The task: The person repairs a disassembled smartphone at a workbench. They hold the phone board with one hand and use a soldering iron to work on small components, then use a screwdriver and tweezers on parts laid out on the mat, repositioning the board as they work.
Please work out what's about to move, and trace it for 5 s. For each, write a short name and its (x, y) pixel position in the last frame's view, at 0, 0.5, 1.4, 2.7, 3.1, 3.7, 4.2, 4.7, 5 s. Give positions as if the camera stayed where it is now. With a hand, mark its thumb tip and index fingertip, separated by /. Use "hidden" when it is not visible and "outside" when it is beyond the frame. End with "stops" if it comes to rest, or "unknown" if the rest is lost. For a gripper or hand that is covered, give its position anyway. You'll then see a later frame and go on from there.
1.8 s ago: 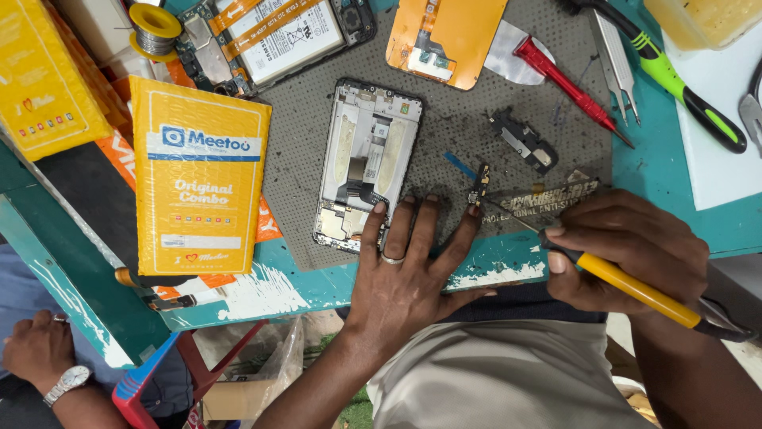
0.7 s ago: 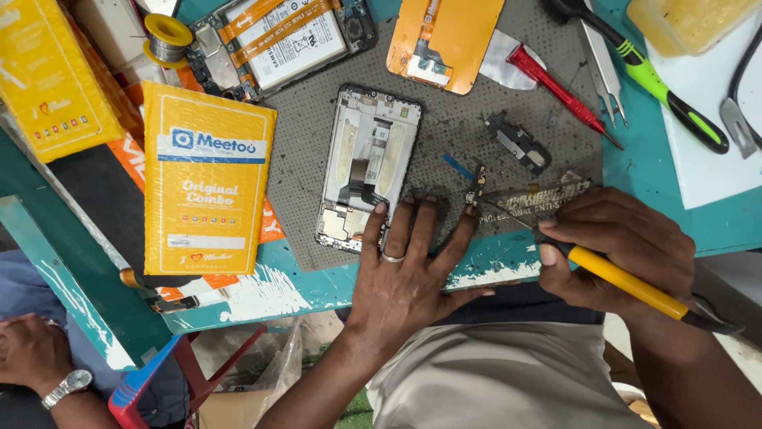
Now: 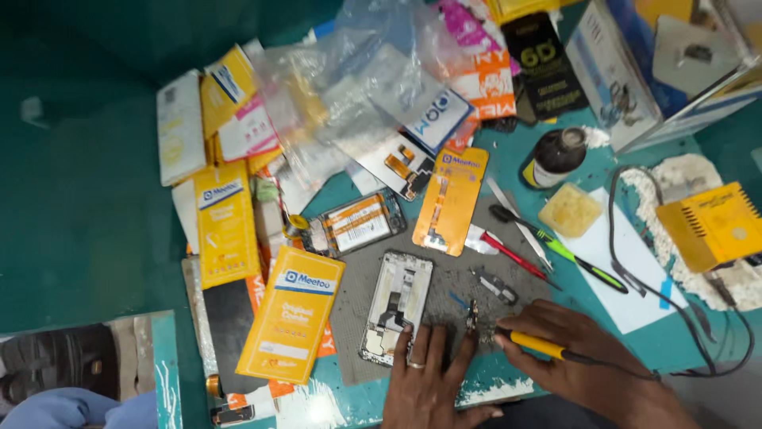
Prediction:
yellow-handled soldering iron: (532, 343) (530, 340) (645, 325) outside outside outside outside outside outside
metal tweezers: (519, 223) (519, 223) (519, 223) (519, 223) (519, 223) (530, 239) (610, 303) (630, 360) (651, 372)
left hand: (500, 412)/(470, 332) (504, 421)/(470, 339) outside/(472, 345) outside outside/(492, 424) outside outside outside outside
right hand: (506, 349)/(506, 331) (505, 354)/(505, 336) (626, 315)/(606, 308) outside/(560, 417) outside (539, 269)/(549, 261) (613, 295)/(622, 289) (635, 347)/(642, 329) (616, 339)/(611, 314)

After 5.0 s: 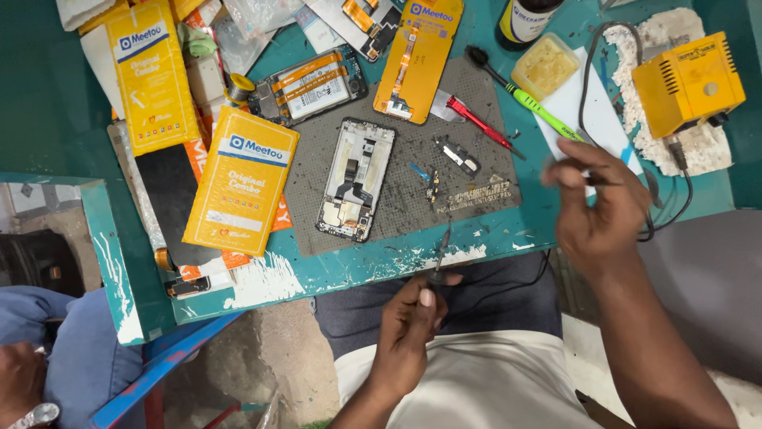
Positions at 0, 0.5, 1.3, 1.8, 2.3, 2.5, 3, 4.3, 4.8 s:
yellow-handled soldering iron: (429, 298) (438, 307) (444, 312) (444, 299) (450, 300) (450, 299) (452, 313) (450, 307) (454, 316)
metal tweezers: (583, 176) (520, 246) (505, 249) (497, 243) (497, 242) (496, 241) (498, 247) (497, 248) (494, 258)
left hand: (431, 293)/(455, 286) (426, 290)/(466, 308) (437, 292)/(474, 313) (443, 291)/(467, 308) (456, 296)/(475, 296) (459, 293)/(474, 287) (452, 299)/(483, 306) (450, 297)/(477, 299) (453, 304)/(483, 309)
right hand: (558, 159)/(557, 135) (506, 259)/(489, 237) (497, 260)/(484, 246) (490, 254)/(480, 240) (493, 253)/(484, 243) (491, 251)/(480, 242) (498, 258)/(488, 245) (496, 261)/(481, 244) (489, 273)/(488, 269)

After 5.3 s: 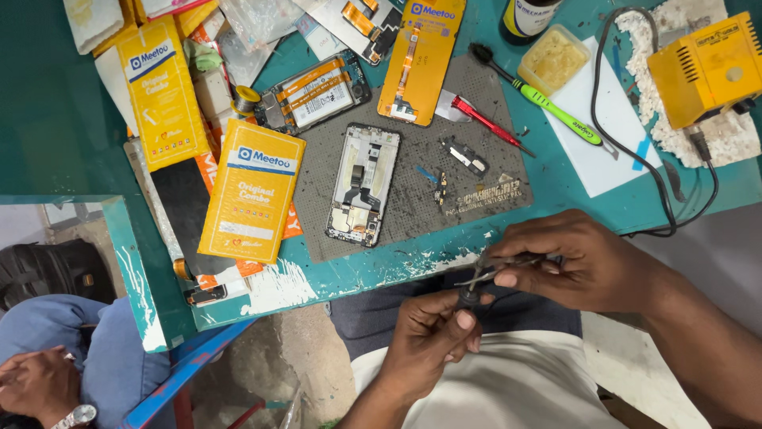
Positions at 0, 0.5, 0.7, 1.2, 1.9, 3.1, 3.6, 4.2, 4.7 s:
metal tweezers: (505, 267) (501, 266) (500, 266) (491, 264) (489, 263) (519, 236) (509, 239) (508, 244) (501, 248)
left hand: (468, 316)/(484, 304) (474, 317)/(492, 306) (473, 316)/(491, 308) (460, 310)/(488, 310) (467, 310)/(486, 302) (437, 290)/(482, 313) (450, 296)/(485, 309) (452, 298)/(483, 301) (443, 298)/(477, 310)
right hand: (504, 285)/(489, 263) (501, 284)/(499, 272) (500, 284)/(503, 270) (486, 277)/(487, 263) (488, 277)/(489, 263) (507, 251)/(494, 235) (505, 252)/(497, 236) (504, 255)/(493, 238) (504, 261)/(495, 245)

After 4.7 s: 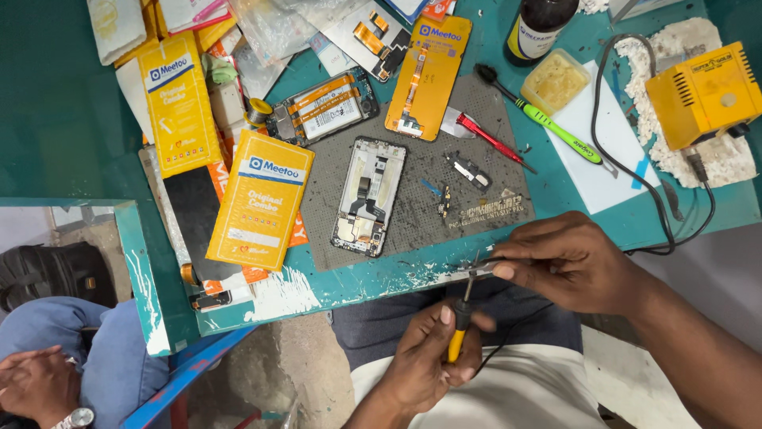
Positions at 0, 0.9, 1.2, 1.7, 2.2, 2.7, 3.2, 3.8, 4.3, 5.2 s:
metal tweezers: (502, 262) (498, 263) (495, 264) (504, 261) (504, 258) (506, 273) (521, 281) (520, 272) (503, 285) (502, 291)
left hand: (444, 310)/(478, 323) (452, 307)/(476, 321) (464, 315)/(457, 313) (455, 311)/(480, 319) (456, 311)/(482, 313) (450, 311)/(489, 326) (438, 312)/(461, 315) (433, 312)/(461, 318) (450, 318)/(473, 317) (457, 319)/(471, 321)
right hand: (505, 274)/(496, 259) (504, 275)/(495, 259) (502, 275)/(494, 259) (504, 273)/(496, 258) (501, 269)/(491, 253) (503, 286)/(491, 264) (523, 301)/(503, 278) (520, 291)/(510, 271) (504, 308)/(494, 281) (501, 307)/(490, 289)

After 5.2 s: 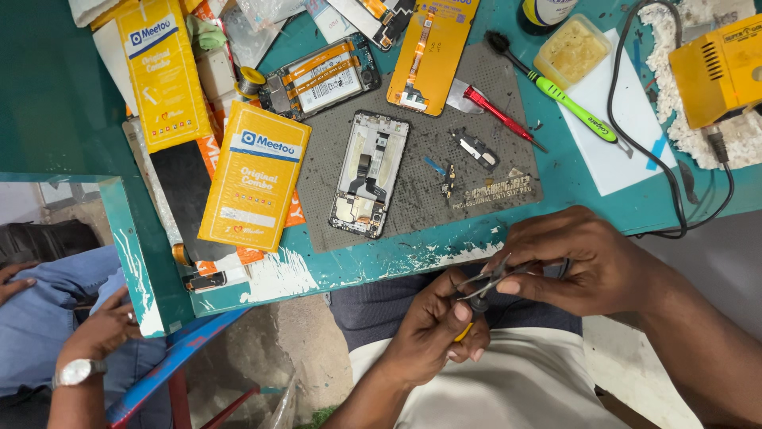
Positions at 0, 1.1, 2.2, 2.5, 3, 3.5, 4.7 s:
yellow-handled soldering iron: (469, 319) (470, 310) (468, 309) (470, 309) (468, 308) (438, 291) (450, 296)
metal tweezers: (508, 273) (505, 267) (503, 265) (505, 265) (498, 268) (513, 250) (480, 271)
left hand: (460, 301)/(473, 303) (468, 304)/(481, 300) (469, 304)/(480, 300) (472, 305)/(479, 299) (467, 303)/(478, 299) (456, 286)/(435, 282) (475, 296)/(452, 285)
right hand: (506, 290)/(495, 270) (504, 283)/(499, 264) (505, 279)/(501, 263) (500, 278)/(503, 260) (503, 277)/(493, 256) (515, 267)/(506, 243) (484, 286)/(484, 264)

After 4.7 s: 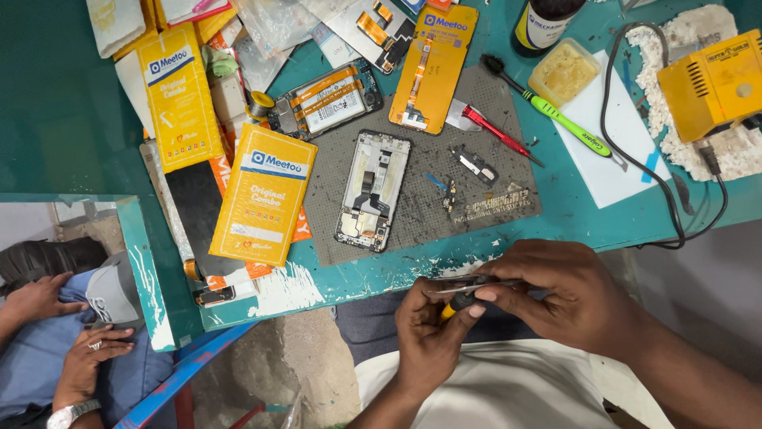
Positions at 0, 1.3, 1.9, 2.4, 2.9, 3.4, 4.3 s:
left hand: (478, 308)/(456, 297) (473, 311)/(450, 303) (475, 308)/(457, 295) (456, 303)/(481, 307) (462, 306)/(490, 311) (463, 306)/(485, 302) (475, 316)/(473, 302)
right hand: (486, 297)/(486, 276) (487, 297)/(479, 270) (481, 288)/(476, 268) (501, 284)/(487, 257) (499, 289)/(496, 269) (496, 288)/(491, 268) (498, 294)/(489, 271)

